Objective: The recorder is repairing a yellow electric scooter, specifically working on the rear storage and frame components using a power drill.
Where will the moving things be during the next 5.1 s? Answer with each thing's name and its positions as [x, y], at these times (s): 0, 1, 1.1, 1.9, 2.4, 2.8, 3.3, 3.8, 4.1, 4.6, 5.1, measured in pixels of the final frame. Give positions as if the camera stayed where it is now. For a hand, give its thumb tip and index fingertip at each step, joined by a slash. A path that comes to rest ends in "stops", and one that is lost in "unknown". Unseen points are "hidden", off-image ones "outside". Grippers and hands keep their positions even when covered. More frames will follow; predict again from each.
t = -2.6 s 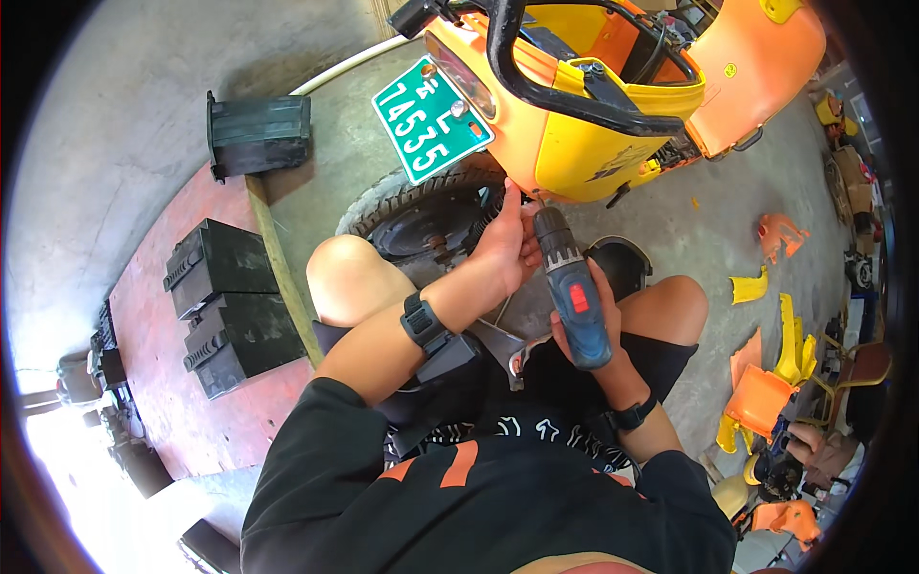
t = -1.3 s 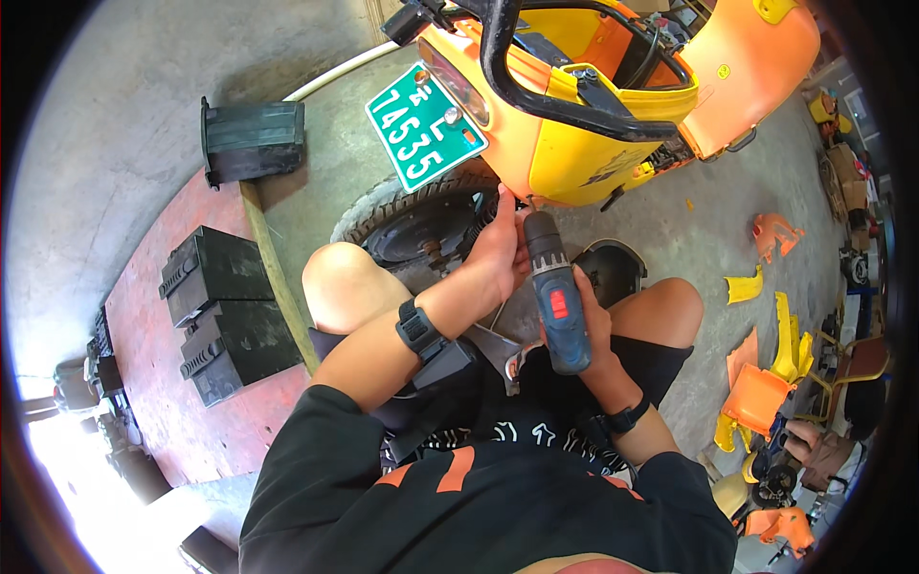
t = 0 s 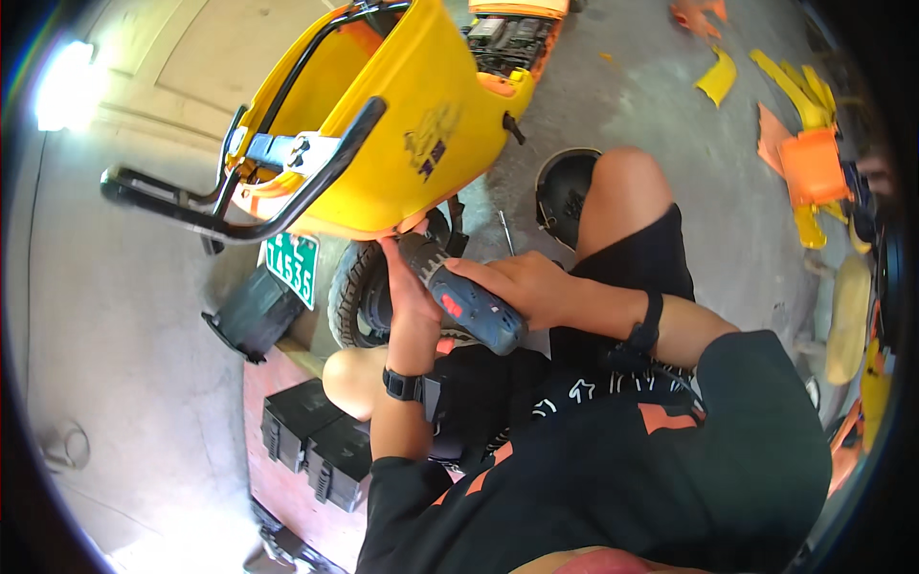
blue cordless power drill: [462, 298] [612, 220] [615, 218] [710, 167] [702, 162] [696, 148] [683, 150] [671, 145] [647, 149] [627, 165] [600, 181]
left hand: [379, 238]/[423, 219] [458, 250]/[469, 233] [462, 250]/[474, 231] [552, 225]/[560, 214] [572, 215]/[574, 212] [571, 223]/[570, 224] [578, 230]/[578, 227] [568, 178]/[572, 188] [527, 242]/[532, 251] [359, 446]/[382, 422] [498, 271]/[507, 293]
right hand: [488, 329]/[453, 259] [595, 194]/[585, 202] [599, 194]/[590, 201] [709, 143]/[692, 144] [701, 138]/[687, 140] [694, 132]/[680, 135] [685, 137]/[665, 134] [663, 126]/[646, 133] [640, 125]/[626, 132] [627, 149]/[600, 136] [583, 163]/[582, 164]

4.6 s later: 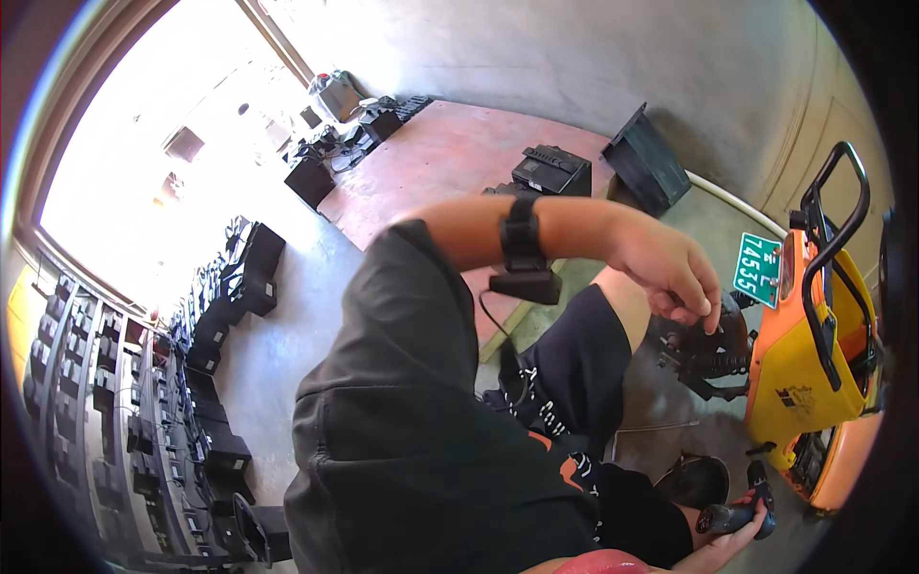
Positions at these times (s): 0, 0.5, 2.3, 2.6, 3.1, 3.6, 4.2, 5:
blue cordless power drill: [744, 509] [724, 494] outside [496, 540] [573, 437] [577, 333] [574, 120] [619, 212]
left hand: [701, 322]/[700, 338] [698, 412]/[680, 417] [475, 174]/[481, 181] [599, 95]/[594, 104] [592, 58]/[587, 66] [719, 106]/[712, 102] [776, 152]/[770, 147] [824, 176]/[816, 173]
right hand: [755, 509]/[762, 493] [739, 482]/[735, 482] outside [490, 527]/[486, 534] [552, 403]/[545, 414] [577, 285]/[562, 303] [576, 97]/[567, 112] [629, 182]/[618, 203]

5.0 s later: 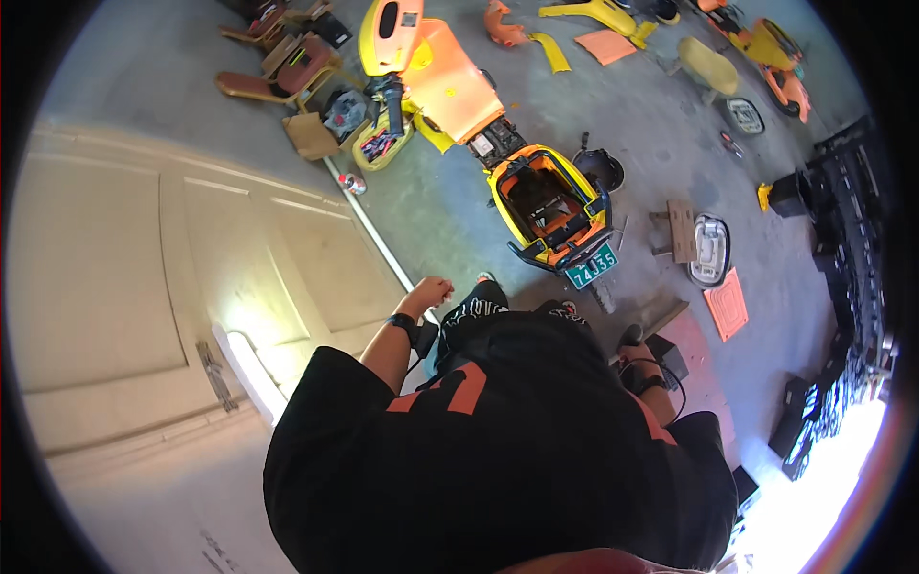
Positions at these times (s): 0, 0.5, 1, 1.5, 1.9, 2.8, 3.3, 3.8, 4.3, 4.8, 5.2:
blue cordless power drill: [632, 337] [582, 395] [529, 408] [552, 360] [572, 353] hidden hidden hidden hidden hidden hidden
left hand: [452, 283]/[451, 291] [498, 221]/[496, 225] [541, 226]/[538, 226] [528, 212]/[527, 212] [528, 210]/[525, 210] [542, 209]/[539, 208] [541, 206]/[538, 206] [543, 211]/[540, 210] [545, 213]/[541, 213] [548, 204]/[544, 204] [547, 210]/[541, 211]
right hand: [620, 352]/[621, 348] [569, 400]/[577, 397] [519, 403]/[542, 400] [549, 363]/[571, 361] [567, 353]/[580, 355] [574, 345]/[590, 338] [577, 350]/[590, 344] [576, 354]/[588, 350] [577, 320]/[579, 324] [555, 268]/[571, 262] [571, 267]/[570, 255]

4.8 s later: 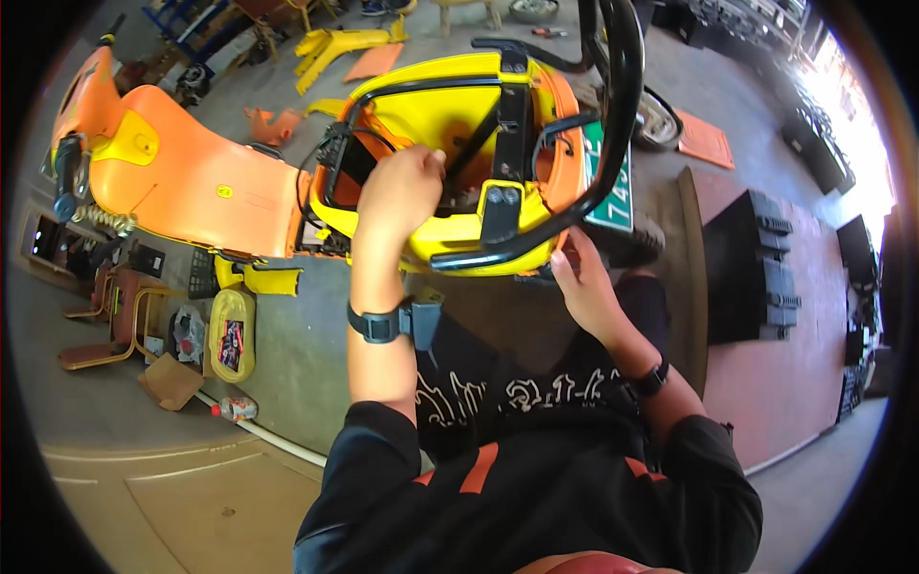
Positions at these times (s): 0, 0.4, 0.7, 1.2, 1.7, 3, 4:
right hand: [553, 257]/[563, 225] [573, 231]/[548, 225] [570, 243]/[551, 226] [576, 242]/[552, 231] [572, 241]/[548, 233] [520, 261]/[545, 225] [522, 281]/[544, 228]

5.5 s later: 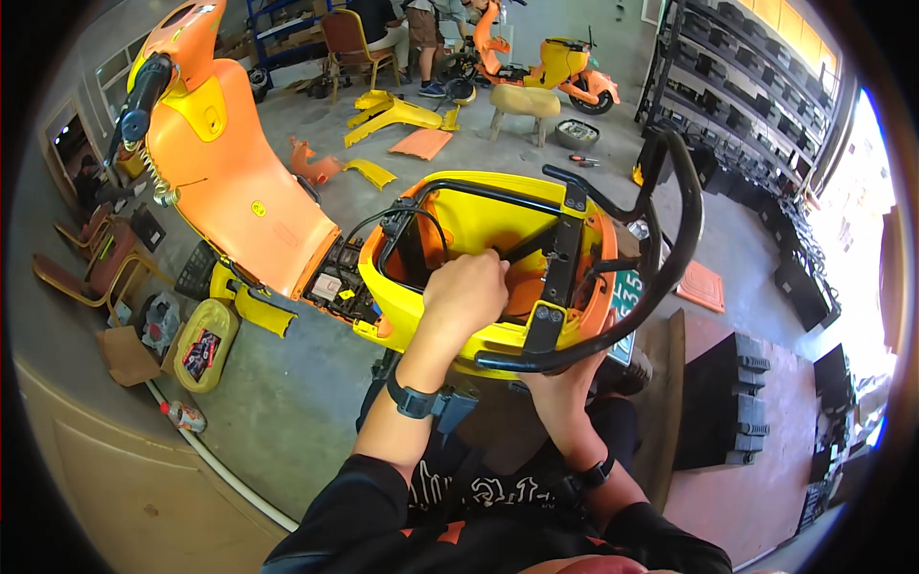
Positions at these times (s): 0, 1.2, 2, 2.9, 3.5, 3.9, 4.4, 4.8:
left hand: [501, 263]/[487, 279] [492, 265]/[480, 280] [499, 262]/[483, 277] [495, 258]/[479, 271] [508, 265]/[491, 278] [503, 264]/[487, 277] [506, 247]/[514, 257] [564, 274]/[572, 271]
right hand: [515, 357]/[600, 308] [570, 355]/[604, 309] [675, 338]/[666, 327] [648, 332]/[637, 310] [622, 325]/[620, 307] [624, 330]/[617, 310] [610, 323]/[606, 305] [607, 315]/[606, 298]

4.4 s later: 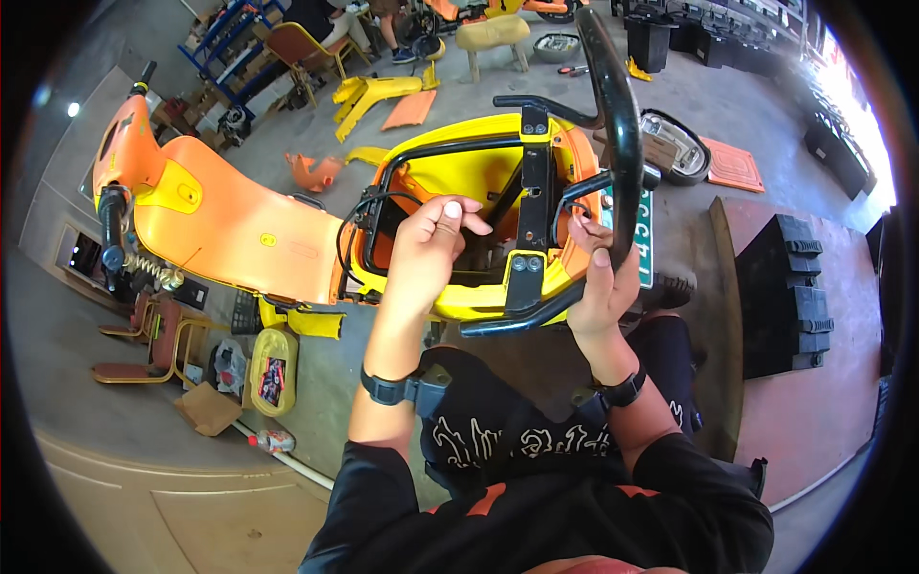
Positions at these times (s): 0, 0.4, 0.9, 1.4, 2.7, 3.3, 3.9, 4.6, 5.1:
left hand: [463, 205]/[479, 210] [528, 214]/[542, 206] [552, 242]/[550, 237] [558, 246]/[555, 237] [554, 249]/[554, 241] [557, 251]/[559, 244] [566, 253]/[558, 238] [557, 248]/[548, 247] [547, 250]/[535, 256]

